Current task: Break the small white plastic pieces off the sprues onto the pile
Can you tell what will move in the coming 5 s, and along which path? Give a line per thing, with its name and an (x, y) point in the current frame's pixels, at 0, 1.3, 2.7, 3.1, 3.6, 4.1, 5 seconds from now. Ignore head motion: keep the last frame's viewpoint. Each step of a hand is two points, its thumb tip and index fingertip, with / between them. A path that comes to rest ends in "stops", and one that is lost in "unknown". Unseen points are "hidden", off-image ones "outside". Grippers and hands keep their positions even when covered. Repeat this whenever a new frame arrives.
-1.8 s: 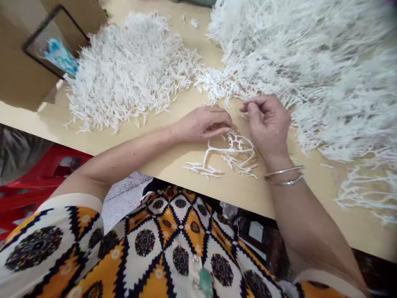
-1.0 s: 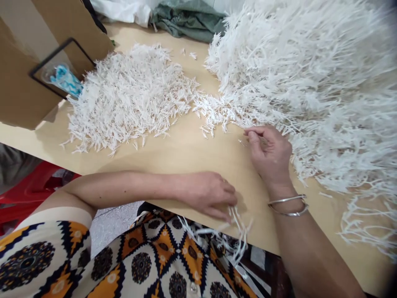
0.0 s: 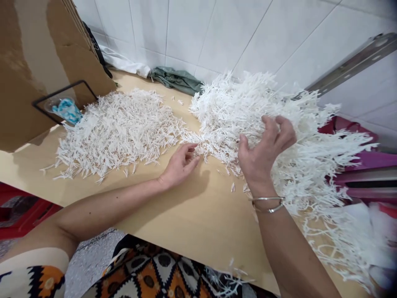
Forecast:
white plastic sprue with leafy pieces: hidden hidden (206, 110) (214, 140) (219, 187) (217, 134) (269, 68)
left hand: (200, 158)/(199, 146) (208, 133)/(195, 114) (202, 99)/(200, 112) (215, 163)/(207, 168) (207, 209)/(205, 202) (218, 131)/(217, 145) (276, 67)/(285, 99)
right hand: (240, 136)/(257, 118) (225, 152)/(228, 134) (241, 105)/(247, 84) (242, 105)/(252, 85) (233, 119)/(240, 98) (204, 253)/(187, 239) (249, 229)/(272, 208)

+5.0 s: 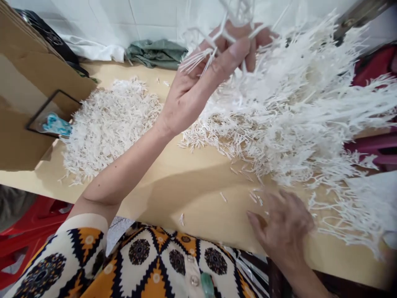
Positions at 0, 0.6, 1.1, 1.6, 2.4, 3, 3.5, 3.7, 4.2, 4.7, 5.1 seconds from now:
white plastic sprue with leafy pieces: (230, 37) (245, 67) (266, 69) (218, 58) (226, 134) (211, 117) hidden hidden hidden (274, 139) (206, 144)
left hand: (231, 39)/(254, 81) (256, 80)/(260, 110) (277, 66)/(285, 101) (226, 67)/(228, 97) (230, 144)/(222, 146) (198, 125)/(188, 117) (206, 141)/(204, 135) (188, 119)/(188, 108) (175, 106)/(179, 104) (187, 118)/(190, 113) (188, 114)/(192, 114)
right hand: (245, 208)/(266, 190) (199, 168)/(213, 147) (176, 168)/(188, 147) (180, 234)/(167, 209) (158, 172)/(156, 155) (187, 139)/(183, 129) (215, 123)/(217, 99) (215, 123)/(220, 99) (182, 153)/(176, 145) (266, 132)/(267, 121) (211, 148)/(208, 137)

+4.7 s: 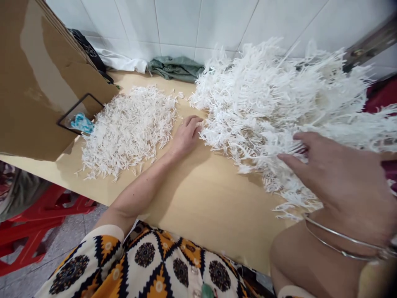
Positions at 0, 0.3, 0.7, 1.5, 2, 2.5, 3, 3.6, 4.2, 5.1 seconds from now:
white plastic sprue with leafy pieces: (285, 153) (220, 151) (208, 165) (197, 168) (202, 168) (196, 175) (195, 177) (195, 180) (197, 184) (196, 181)
left hand: (199, 126)/(202, 122) (204, 123)/(206, 123) (193, 139)/(194, 141) (188, 140)/(187, 130) (195, 145)/(194, 134) (192, 141)/(190, 142) (190, 138)/(191, 141) (192, 142)/(191, 145) (163, 124)/(155, 117) (191, 141)/(189, 142)
right hand: (278, 146)/(279, 136) (224, 156)/(222, 146) (193, 185)/(180, 177) (203, 148)/(203, 134) (209, 142)/(209, 142) (199, 151)/(198, 145) (202, 150)/(196, 141) (196, 151)/(197, 152) (197, 151)/(197, 154) (199, 149)/(200, 150)

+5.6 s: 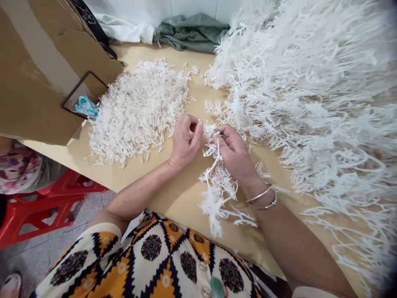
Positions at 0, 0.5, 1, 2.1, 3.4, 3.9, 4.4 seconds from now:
white plastic sprue with leafy pieces: (218, 178) (210, 175) (209, 175) (210, 178) (210, 176) stops
left hand: (202, 122)/(197, 129) (215, 134)/(212, 123) (211, 133)/(210, 130) (211, 134)/(210, 130) (209, 131)/(204, 132) (213, 135)/(210, 125) (210, 132)/(206, 135)

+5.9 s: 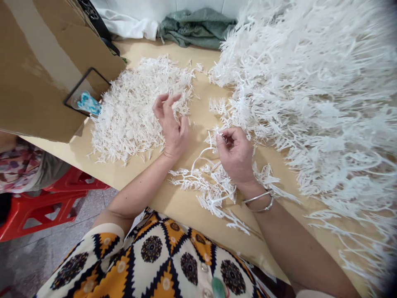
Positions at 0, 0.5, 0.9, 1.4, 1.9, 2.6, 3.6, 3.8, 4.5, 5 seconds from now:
white plastic sprue with leafy pieces: (211, 178) (213, 177) (210, 179) (214, 178) (213, 176) (214, 179) (212, 175) (213, 179) (213, 170) (214, 171)
left hand: (185, 109)/(182, 99) (218, 131)/(214, 132) (186, 109)/(185, 112) (222, 135)/(217, 128) (216, 130)/(211, 131) (198, 115)/(199, 120) (211, 123)/(208, 127) (199, 114)/(196, 121) (214, 124)/(215, 122) (208, 118)/(210, 123)
right hand: (219, 138)/(220, 137) (220, 135)/(222, 136) (216, 139)/(217, 138) (216, 137)/(230, 138) (217, 139)/(222, 134) (223, 148)/(225, 146) (220, 138)/(221, 134) (222, 142)/(222, 139) (222, 135)/(224, 128) (224, 136)/(225, 131)

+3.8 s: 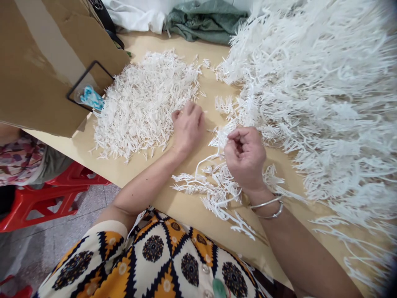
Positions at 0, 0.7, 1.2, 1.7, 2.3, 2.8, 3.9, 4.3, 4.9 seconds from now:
white plastic sprue with leafy pieces: (216, 180) (217, 170) (218, 171) (217, 179) (217, 173) (217, 174) (217, 175) (216, 177) (215, 180)
left hand: (203, 113)/(200, 119) (220, 123)/(220, 121) (214, 116)/(214, 122) (194, 104)/(196, 111) (226, 128)/(222, 124) (217, 118)/(212, 124) (231, 129)/(218, 130) (222, 127)/(217, 129) (218, 129)/(216, 130)
right hand: (227, 142)/(227, 139) (227, 134)/(230, 127) (229, 136)/(231, 130) (229, 142)/(231, 136) (227, 136)/(230, 131) (222, 136)/(226, 134) (231, 132)/(233, 134) (226, 133)/(229, 137) (225, 138)/(224, 139)

